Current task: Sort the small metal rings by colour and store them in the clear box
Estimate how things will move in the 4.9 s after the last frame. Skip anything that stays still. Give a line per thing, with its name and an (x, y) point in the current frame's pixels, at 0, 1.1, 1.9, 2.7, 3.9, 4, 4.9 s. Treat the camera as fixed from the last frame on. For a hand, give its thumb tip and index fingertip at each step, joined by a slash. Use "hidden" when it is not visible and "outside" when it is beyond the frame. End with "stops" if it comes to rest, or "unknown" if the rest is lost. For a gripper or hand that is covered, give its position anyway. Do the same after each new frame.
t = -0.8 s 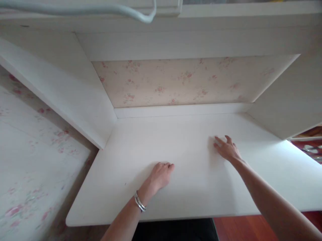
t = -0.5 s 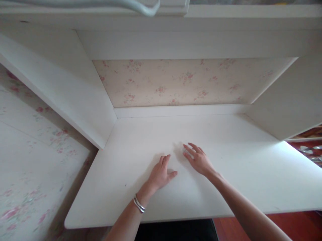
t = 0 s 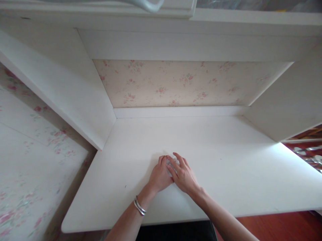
clear plastic box: (171, 164) (173, 165) (145, 133) (159, 151) (170, 163) stops
clear plastic box lid: (172, 161) (180, 163) (184, 159) (181, 158) (173, 161) stops
bunch of small coloured metal rings: hidden (172, 167) (145, 132) stops
left hand: (174, 175)/(171, 158) (175, 177)/(170, 158) (138, 136)/(144, 128) (162, 157)/(155, 141) (178, 177)/(167, 152) (177, 175)/(167, 152) (174, 168)/(167, 154)
right hand: (170, 167)/(167, 156) (182, 165)/(179, 156) (187, 166)/(185, 157) (179, 164)/(179, 152) (178, 166)/(175, 157) (177, 166)/(174, 157) (181, 163)/(175, 161)

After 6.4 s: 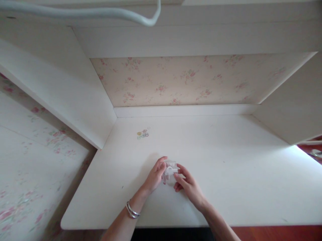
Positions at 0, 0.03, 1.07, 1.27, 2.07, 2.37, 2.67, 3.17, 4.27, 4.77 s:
clear plastic box: (171, 174) (171, 174) (229, 148) stops
clear plastic box lid: (171, 173) (171, 173) (230, 148) hidden hidden hidden hidden hidden hidden hidden
bunch of small coloured metal rings: (143, 134) (143, 134) (143, 134) (143, 134) hidden hidden hidden hidden (177, 152) (166, 147)
left hand: (164, 162)/(167, 158) (165, 162)/(167, 157) (167, 167)/(168, 165) (160, 161)/(161, 160) (151, 132)/(151, 129) (149, 132)/(150, 132) (146, 133)/(150, 131) (153, 138)/(158, 136) (166, 143)/(165, 137) (156, 137)/(156, 132)
right hand: (178, 173)/(175, 164) (179, 174)/(176, 165) (241, 148)/(243, 146) unknown

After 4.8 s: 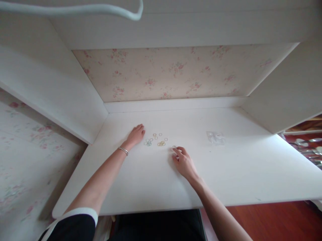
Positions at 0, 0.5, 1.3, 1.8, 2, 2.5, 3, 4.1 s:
bunch of small coloured metal rings: (156, 141) (161, 142) (166, 142) stops
left hand: (145, 131)/(146, 126) (157, 142)/(161, 135) (160, 147)/(163, 143) (161, 145)/(166, 141) (158, 143)/(163, 140) (154, 148)/(157, 147) (153, 146)/(155, 141) (158, 149)/(161, 146)
right hand: (175, 156)/(172, 150) (163, 145)/(161, 140) (174, 138)/(173, 137) (171, 140)/(168, 138) (172, 139)/(169, 136) (171, 151)/(168, 150) (166, 150)/(164, 145) (169, 147)/(168, 148)

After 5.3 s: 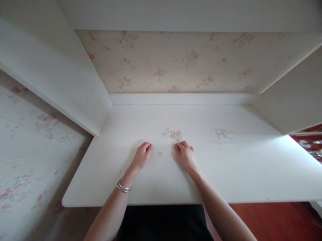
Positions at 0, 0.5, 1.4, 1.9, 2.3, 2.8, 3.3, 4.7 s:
left hand: (153, 146)/(154, 150) (151, 143)/(153, 148) (155, 146)/(156, 149) (179, 147)/(179, 148) (183, 144)/(181, 146) (165, 155)/(166, 154) (159, 156)/(161, 156) (156, 151)/(156, 152)
right hand: (177, 146)/(175, 148) (161, 155)/(159, 156) (182, 150)/(179, 150) (189, 150)/(186, 150) (191, 149)/(187, 149) (189, 150)/(186, 150) (188, 150)/(185, 150) (179, 141)/(177, 142)

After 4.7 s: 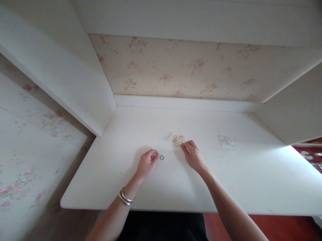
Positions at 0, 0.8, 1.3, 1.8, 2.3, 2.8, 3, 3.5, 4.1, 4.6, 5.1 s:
left hand: (159, 154)/(159, 156) (158, 153)/(158, 154) (159, 154)/(159, 155) (159, 154)/(158, 156) (159, 155)/(158, 156) (159, 155)/(159, 156) (159, 155)/(159, 156) (162, 148)/(162, 147) (165, 146)/(165, 149) (171, 158)/(172, 161) (171, 159)/(170, 162)
right hand: (183, 146)/(180, 147) (166, 161)/(161, 160) (179, 150)/(176, 150) (181, 147)/(179, 144) (179, 148)/(177, 149) (171, 159)/(168, 159) (171, 159)/(168, 159) (185, 161)/(181, 160) stops

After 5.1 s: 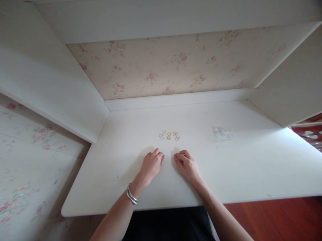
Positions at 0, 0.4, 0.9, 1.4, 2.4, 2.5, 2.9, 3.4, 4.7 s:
left hand: (164, 157)/(163, 160) (156, 154)/(158, 155) (147, 151)/(149, 151) (147, 152)/(149, 152) stops
right hand: (177, 157)/(174, 157) (169, 149)/(167, 147) (164, 144)/(163, 147) (164, 158)/(162, 159) (163, 158)/(160, 158) (164, 157)/(161, 157) (169, 154)/(166, 154) (170, 149)/(168, 147) (169, 157)/(166, 156)

